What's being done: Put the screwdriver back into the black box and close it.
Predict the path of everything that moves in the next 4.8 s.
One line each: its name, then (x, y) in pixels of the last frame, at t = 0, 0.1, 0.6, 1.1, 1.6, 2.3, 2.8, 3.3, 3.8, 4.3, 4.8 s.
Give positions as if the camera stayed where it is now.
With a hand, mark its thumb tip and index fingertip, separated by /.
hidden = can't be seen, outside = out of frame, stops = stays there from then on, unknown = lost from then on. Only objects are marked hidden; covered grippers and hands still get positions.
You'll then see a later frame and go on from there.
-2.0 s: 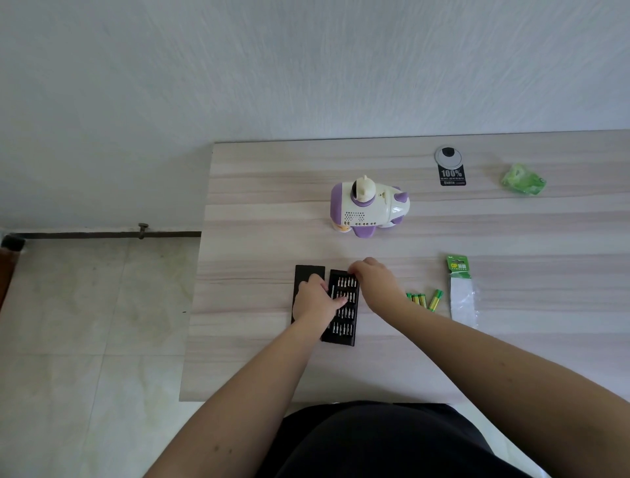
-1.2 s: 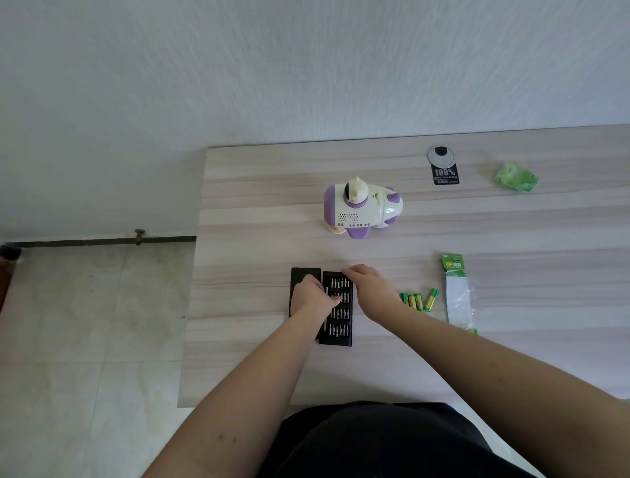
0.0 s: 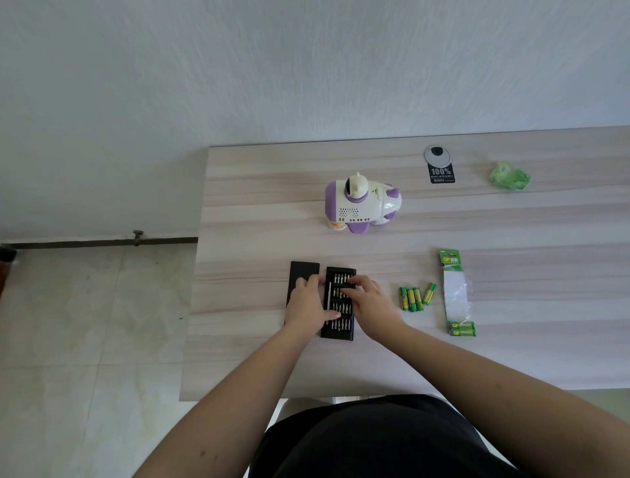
black case sleeve: (300, 280) (300, 280) (300, 280) (300, 280) (300, 280) (300, 280) (300, 280) (307, 288) stops
black screwdriver bit tray: (339, 304) (338, 303) (338, 302) (338, 303) (338, 302) (339, 301) (339, 302) (337, 305) (340, 304) (344, 309) (359, 295)
left hand: (339, 313)/(323, 281) (338, 312)/(323, 280) (339, 313)/(321, 281) (339, 313)/(322, 282) (339, 313)/(322, 282) (339, 313)/(322, 282) (339, 312)/(322, 281) (321, 302)/(311, 286) (328, 318)/(312, 300) (329, 320)/(304, 281) (311, 319)/(298, 289)
right hand: (352, 298)/(342, 286) (352, 298)/(341, 285) (351, 313)/(339, 285) (351, 314)/(338, 285) (351, 313)/(337, 285) (362, 319)/(345, 290) (359, 315)/(343, 284) (360, 295)/(355, 267) (358, 278)/(356, 264) (349, 280)/(360, 276) (379, 269)/(387, 266)

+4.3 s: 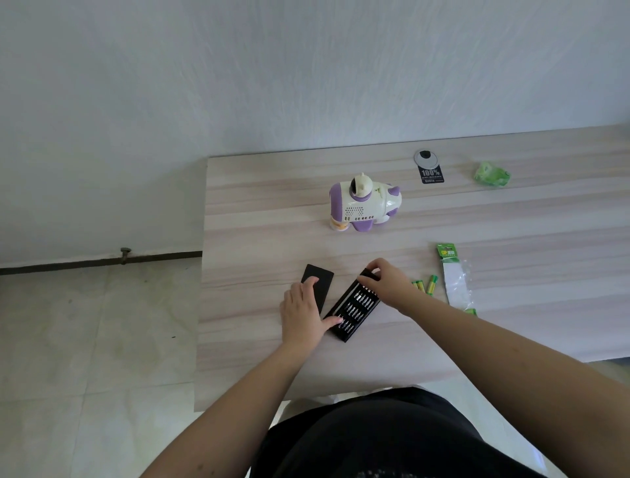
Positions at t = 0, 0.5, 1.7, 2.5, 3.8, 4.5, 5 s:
black case sleeve: (314, 288) (312, 294) (363, 298) (379, 298) (383, 279) (363, 293) (365, 294)
black screwdriver bit tray: (354, 305) (369, 289) (426, 259) (437, 259) (419, 264) (415, 279) (411, 284)
left hand: (341, 317)/(313, 281) (321, 318)/(307, 290) (352, 327)/(352, 279) (364, 327)/(366, 279) (368, 281)/(359, 247) (308, 265)/(348, 274) (313, 263)/(350, 279)
right hand: (358, 276)/(367, 272) (387, 263)/(393, 260) (456, 226)/(452, 226) (465, 226)/(461, 225) (434, 242)/(426, 250) (451, 239)/(411, 260) (438, 248)/(406, 269)

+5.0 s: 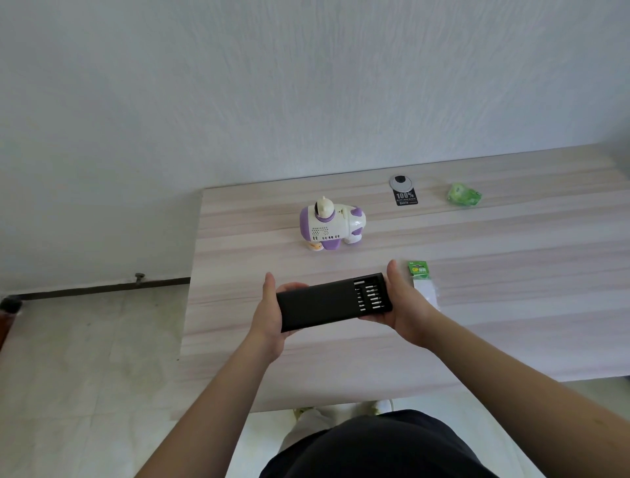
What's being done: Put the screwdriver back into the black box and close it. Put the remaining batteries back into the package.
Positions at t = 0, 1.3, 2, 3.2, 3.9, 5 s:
black case sleeve: (318, 305) (313, 306) (313, 310) (336, 313) stops
green and clear battery package: (424, 289) (424, 289) (424, 289) (435, 299) (470, 232) (423, 207)
left hand: (272, 276)/(309, 291) (306, 317)/(305, 310) (309, 319)/(306, 319) (389, 307)/(387, 310) (475, 254)/(463, 243) (403, 218)/(419, 219)
right hand: (386, 261)/(363, 282) (334, 294)/(340, 284) (370, 298)/(372, 294) (443, 320)/(450, 321) (460, 275)/(480, 259) (434, 240)/(435, 218)

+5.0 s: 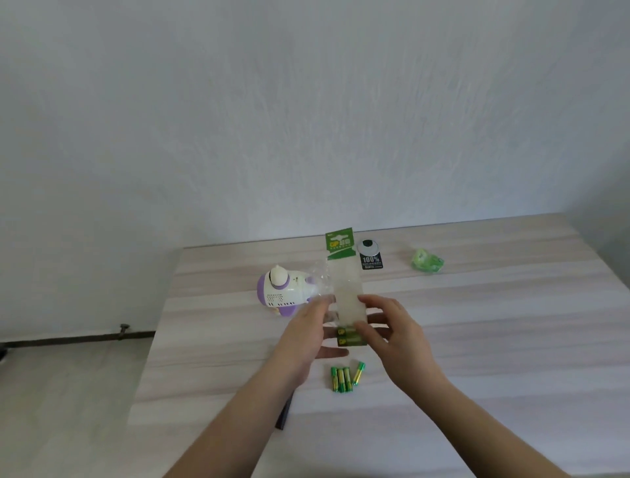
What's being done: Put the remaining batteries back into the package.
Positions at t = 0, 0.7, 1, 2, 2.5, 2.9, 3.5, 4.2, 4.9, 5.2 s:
green and clear battery package: (346, 288) (297, 337) (302, 327) (330, 326) (328, 330) (326, 334) (328, 330) (328, 324) (326, 327) (328, 330)
green and yellow battery: (358, 373) (363, 367) (369, 366) (365, 330) (325, 345) (322, 356) (319, 353) (316, 349) (314, 354) (315, 356)
left hand: (330, 297)/(347, 297) (280, 344)/(292, 348) (286, 331)/(299, 337) (316, 328)/(327, 335) (313, 335)/(325, 345) (308, 339)/(320, 347) (308, 337)/(323, 342) (307, 339)/(315, 336) (303, 337)/(313, 338) (306, 337)/(317, 341)
right hand: (357, 320)/(357, 299) (357, 366)/(368, 363) (364, 371)/(371, 361) (367, 329)/(355, 335) (324, 349)/(322, 349) (319, 354)/(325, 357) (317, 348)/(323, 342) (322, 347)/(318, 344) (325, 351)/(323, 343) (325, 368)/(330, 359)

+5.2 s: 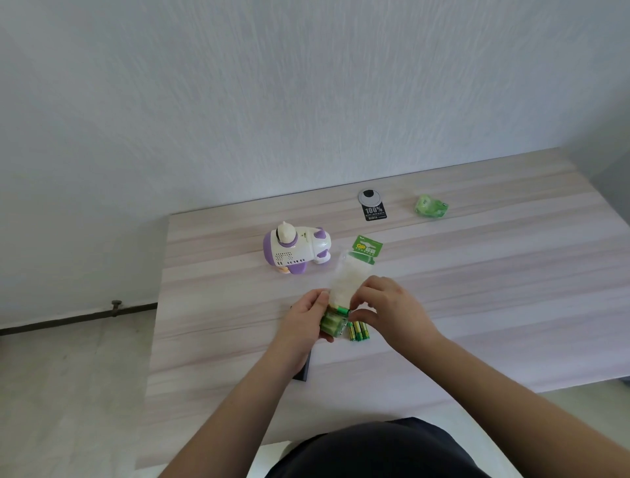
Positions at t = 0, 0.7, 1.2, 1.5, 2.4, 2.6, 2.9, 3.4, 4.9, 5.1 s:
green and clear battery package: (348, 283) (353, 287) (354, 290) (356, 288) (352, 292) (343, 291) (333, 288) (326, 283) (335, 284) (339, 285)
green and yellow battery: (339, 309) (337, 317) (338, 321) (339, 319) (343, 319) (335, 316) (328, 314) (326, 310) (335, 311) (340, 312)
green and yellow battery: (364, 330) (364, 330) (364, 330) (364, 330) (364, 330) (364, 330) (364, 330) (375, 314) (343, 291) (344, 295)
left hand: (327, 292)/(339, 295) (335, 296)/(345, 304) (337, 301)/(344, 311) (338, 299)/(346, 302) (338, 297)/(345, 308) (327, 295)/(337, 305) (322, 299)/(330, 304) (313, 296)/(326, 298) (319, 297)/(330, 300) (321, 297)/(334, 300)
right hand: (351, 320)/(356, 310) (348, 317)/(350, 317) (348, 321)/(349, 320) (350, 321)/(355, 318) (365, 311)/(364, 310) (394, 301)/(387, 301) (371, 324)/(374, 318) (376, 319)/(378, 313) (351, 287)/(357, 275) (350, 288)/(347, 278)

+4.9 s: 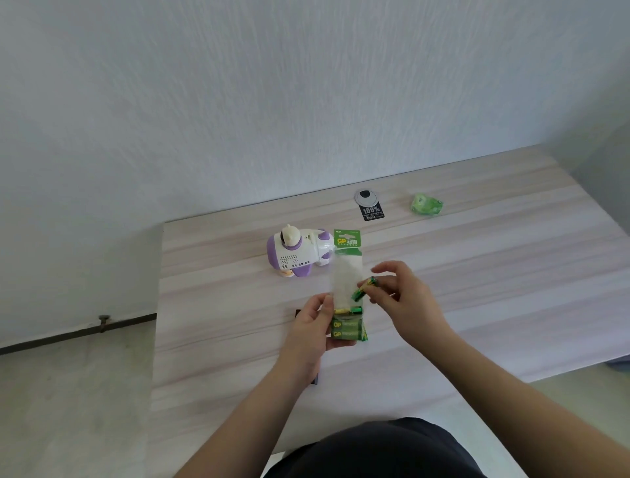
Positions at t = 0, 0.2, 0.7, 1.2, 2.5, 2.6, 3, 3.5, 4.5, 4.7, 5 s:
green and clear battery package: (346, 284) (351, 284) (352, 281) (345, 282) (350, 281) (350, 281) (349, 278) (336, 282) (313, 291) (323, 289) (337, 286)
green and yellow battery: (348, 310) (353, 312) (354, 310) (352, 310) (354, 309) (356, 309) (360, 305) (350, 311) (324, 321) (332, 321) (344, 316)
green and yellow battery: (364, 289) (366, 293) (364, 293) (353, 302) (357, 298) (359, 298) (366, 292) (358, 296) (326, 309) (333, 311) (346, 308)
green and yellow battery: (365, 330) (365, 330) (365, 330) (365, 330) (365, 330) (365, 330) (365, 330) (365, 330) (373, 320) (370, 301) (371, 301)
left hand: (331, 298)/(342, 300) (334, 297)/(346, 300) (336, 296)/(348, 297) (338, 297)/(344, 301) (336, 293)/(353, 294) (339, 297)/(353, 294) (344, 293)/(357, 294) (334, 302)/(348, 299) (308, 310)/(323, 310) (316, 308)/(331, 309) (328, 304)/(342, 304)
right hand: (365, 286)/(370, 273) (364, 287)/(360, 277) (358, 297)/(362, 290) (367, 296)/(351, 290) (365, 296)/(355, 302) (366, 297)/(357, 302) (380, 286)/(366, 294) (373, 321)/(374, 317) (372, 321)/(376, 320) (377, 301)/(371, 300) (382, 303)/(372, 293)

